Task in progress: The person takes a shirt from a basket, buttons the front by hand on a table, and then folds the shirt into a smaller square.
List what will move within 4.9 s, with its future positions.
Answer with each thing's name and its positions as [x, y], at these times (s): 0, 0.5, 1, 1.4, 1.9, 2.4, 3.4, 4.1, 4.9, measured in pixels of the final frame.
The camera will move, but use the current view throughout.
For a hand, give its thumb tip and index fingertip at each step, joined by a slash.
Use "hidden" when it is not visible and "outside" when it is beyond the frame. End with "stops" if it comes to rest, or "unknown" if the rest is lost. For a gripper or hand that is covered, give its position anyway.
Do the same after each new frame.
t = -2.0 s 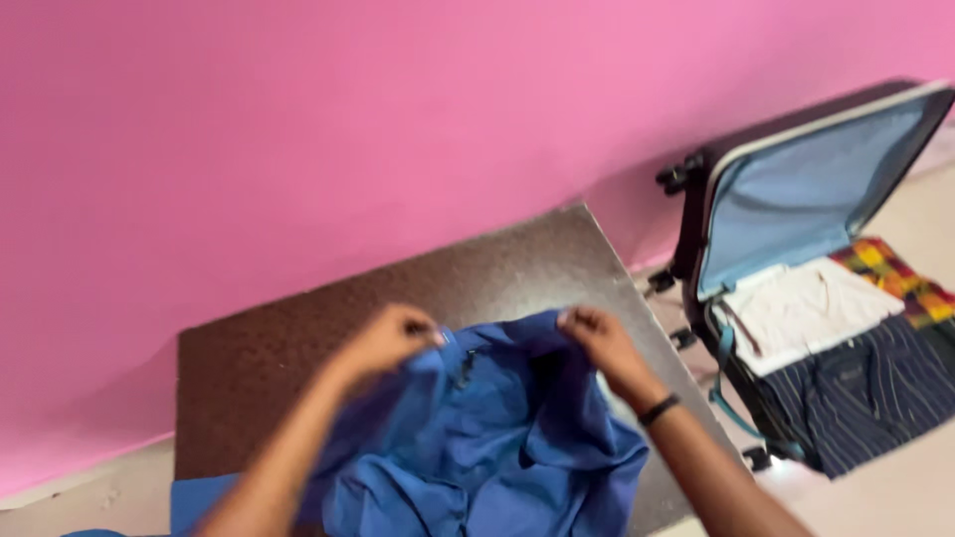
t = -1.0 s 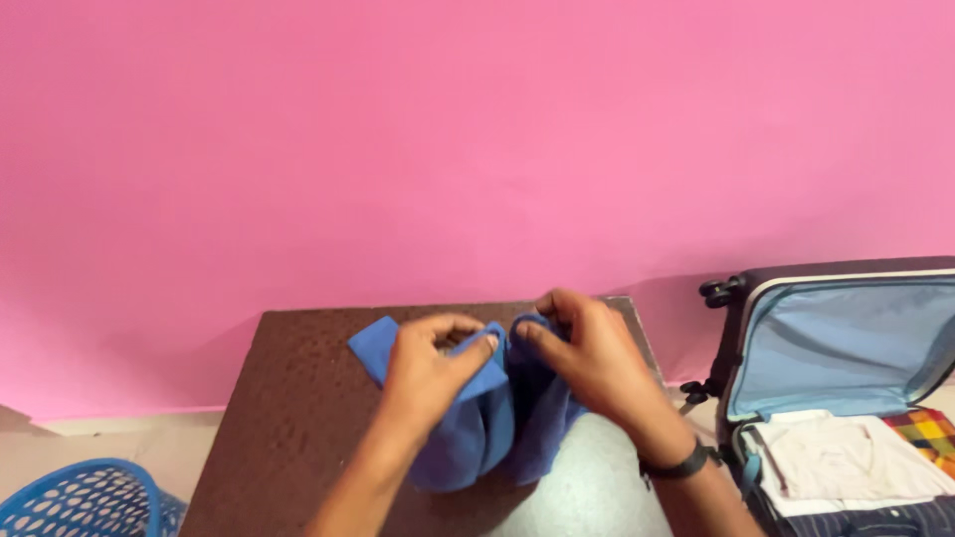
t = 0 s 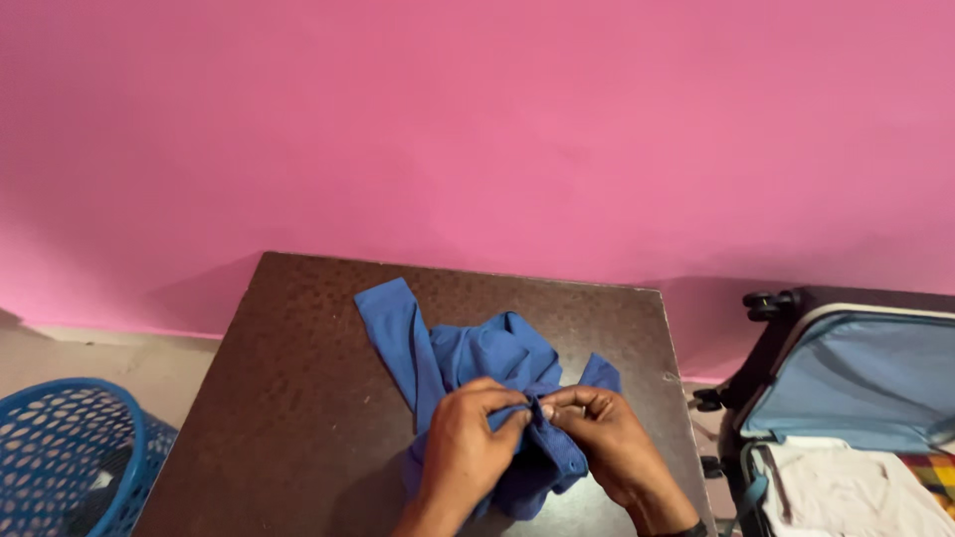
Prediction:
blue button-up shirt: [489, 380] [529, 398] [509, 393] [511, 428] [501, 399] [483, 390] stops
left hand: [527, 410]/[523, 396] [563, 414]/[556, 403] [566, 417]/[564, 409] [495, 390]/[474, 374] [483, 405]/[471, 394] [469, 400]/[456, 401] [467, 397]/[464, 383] [475, 398]/[473, 381] [482, 405]/[477, 393]
right hand: [549, 410]/[539, 405] [577, 417]/[570, 410] [573, 427]/[579, 415] [516, 397]/[526, 384] [505, 415]/[512, 403] [479, 408]/[484, 394] [478, 397]/[475, 380] [506, 388]/[495, 387] [497, 398]/[488, 397]

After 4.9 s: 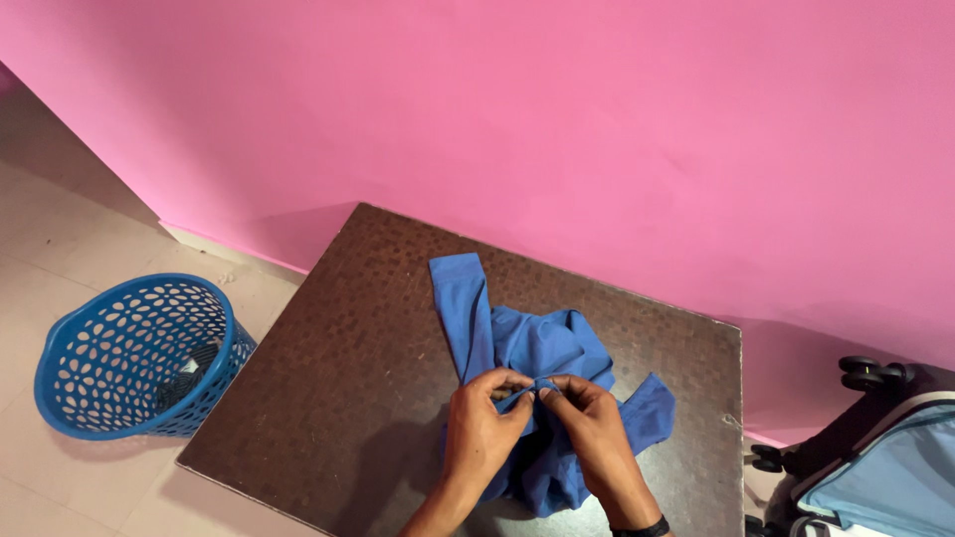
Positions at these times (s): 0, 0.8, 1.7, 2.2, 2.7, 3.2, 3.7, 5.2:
blue button-up shirt: [537, 376] [541, 375] [539, 373] [607, 390] [598, 415] [550, 393] [539, 392] [540, 378]
left hand: [530, 393]/[528, 380] [528, 392]/[524, 380] [553, 389]/[551, 371] [641, 316]/[639, 293] [625, 352]/[625, 335] [567, 368]/[571, 352] [541, 380]/[513, 360] [543, 410]/[525, 385]
right hand: [545, 393]/[536, 390] [550, 390]/[544, 382] [588, 386]/[573, 375] [668, 327]/[655, 307] [659, 360]/[640, 340] [584, 376]/[584, 367] [555, 392]/[561, 384] [556, 419]/[563, 411]

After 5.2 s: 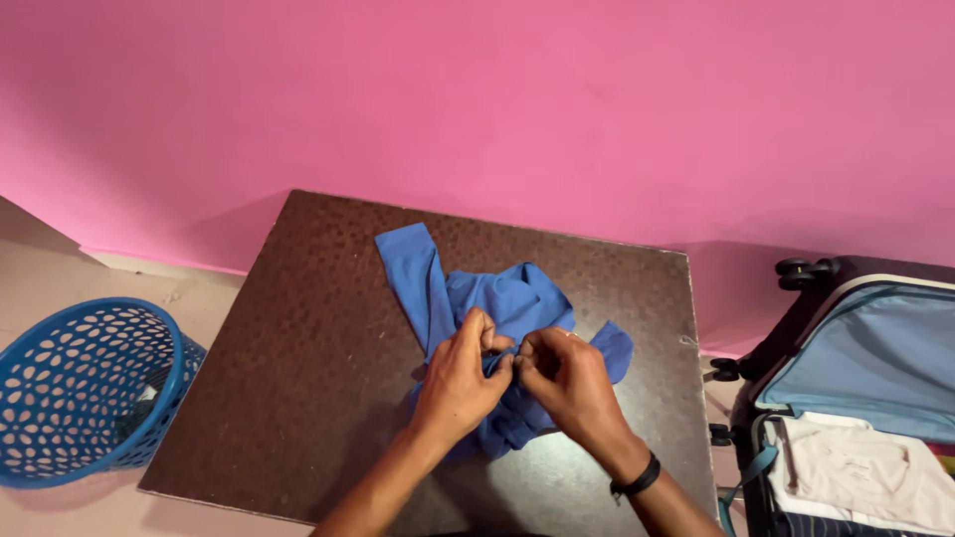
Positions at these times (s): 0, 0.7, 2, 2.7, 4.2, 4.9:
blue button-up shirt: [500, 328] [500, 342] [492, 348] [497, 348] stops
left hand: [508, 357]/[486, 337] [502, 368]/[475, 357] [474, 354]/[488, 348] [496, 392]/[493, 366] [528, 385]/[521, 364] [529, 382]/[514, 368]
right hand: [522, 363]/[527, 354] [514, 383]/[515, 362] [572, 351]/[563, 345] [538, 386]/[537, 388] [544, 393]/[543, 382] [548, 390]/[542, 379]

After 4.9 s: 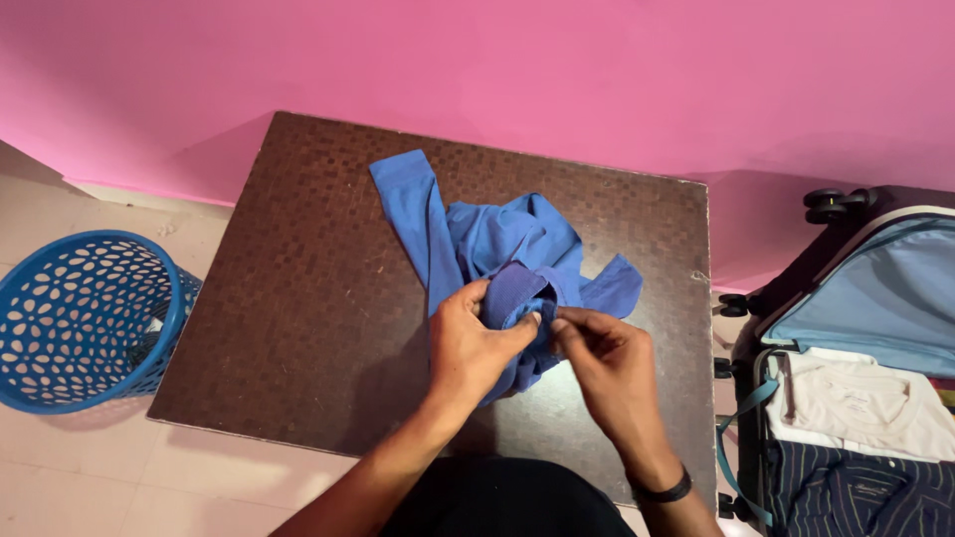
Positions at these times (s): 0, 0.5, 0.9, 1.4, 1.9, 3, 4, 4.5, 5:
blue button-up shirt: [507, 280] [509, 279] [506, 281] [504, 276] [505, 274] [424, 318] [416, 339] [415, 337] [412, 327]
left hand: [536, 316]/[520, 302] [534, 324]/[523, 307] [540, 323]/[522, 309] [531, 322]/[509, 303] [499, 323]/[501, 295] [402, 409]/[397, 360] [425, 298]/[427, 288] [436, 313]/[438, 315] [428, 315]/[433, 318]
right hand: [556, 324]/[550, 313] [550, 329]/[549, 325] [548, 324]/[556, 312] [554, 324]/[545, 327] [536, 369]/[553, 305] [465, 402]/[482, 377] [461, 297]/[470, 294] [445, 297]/[452, 293] [437, 309]/[442, 303]

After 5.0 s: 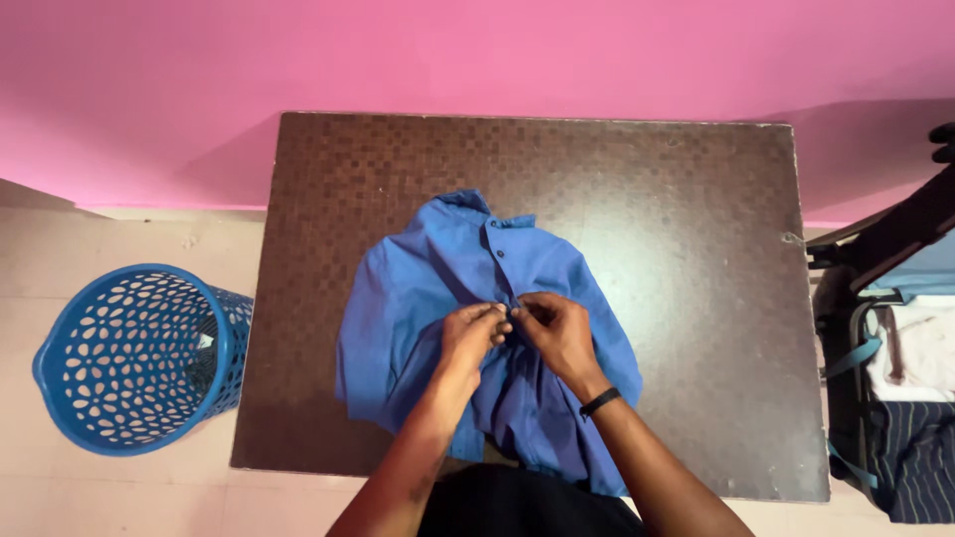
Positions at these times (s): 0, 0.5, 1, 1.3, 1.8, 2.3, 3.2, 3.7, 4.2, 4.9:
left hand: [501, 309]/[506, 310] [506, 303]/[508, 303] [509, 300]/[509, 301] [503, 302]/[505, 300] [509, 295]/[508, 295] [495, 344]/[497, 337] [504, 349]/[502, 347] [504, 351]/[505, 350] [503, 342]/[507, 342] [492, 369]/[489, 359]
right hand: [518, 311]/[521, 301] [527, 308]/[519, 305] [519, 312]/[519, 307] [520, 307]/[514, 305] [528, 299]/[520, 300] [537, 348]/[541, 339] [522, 349]/[522, 343] [518, 354]/[513, 349] [517, 347]/[511, 346] [538, 384]/[545, 360]

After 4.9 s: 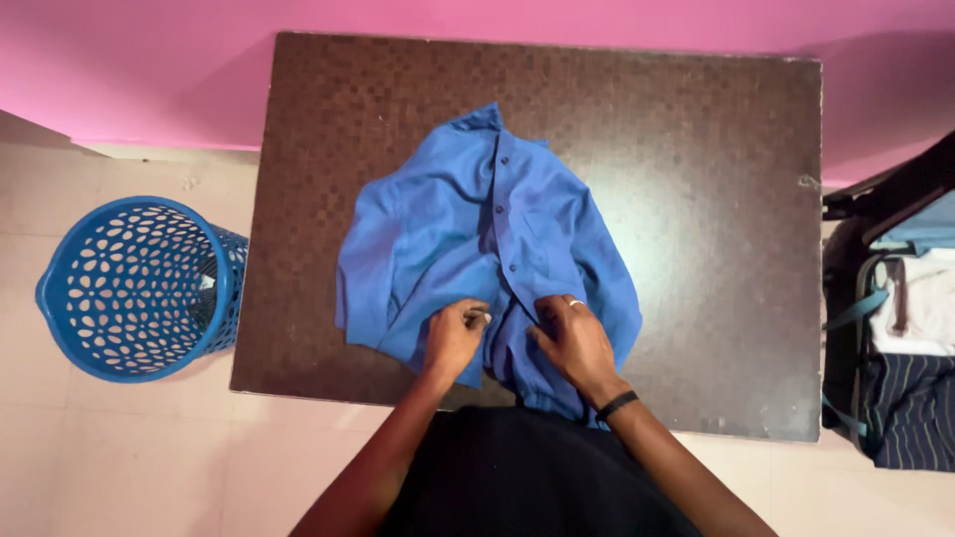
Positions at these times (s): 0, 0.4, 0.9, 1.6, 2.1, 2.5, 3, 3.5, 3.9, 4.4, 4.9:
left hand: [486, 315]/[484, 305] [495, 319]/[487, 313] [525, 281]/[524, 262] [532, 295]/[527, 288] [530, 298]/[528, 285] [528, 297]/[523, 289] [518, 295]/[510, 283] [509, 269]/[513, 270] [488, 311]/[484, 297] [488, 293]/[481, 289] [505, 308]/[511, 296]
right hand: [532, 329]/[540, 306] [545, 317]/[549, 324] [550, 294]/[551, 284] [550, 294]/[552, 283] [547, 304]/[547, 291] [550, 300]/[541, 300] [531, 316]/[540, 306] [548, 299]/[545, 283] [546, 320]/[557, 305] [559, 283]/[568, 281] [522, 305]/[523, 299]

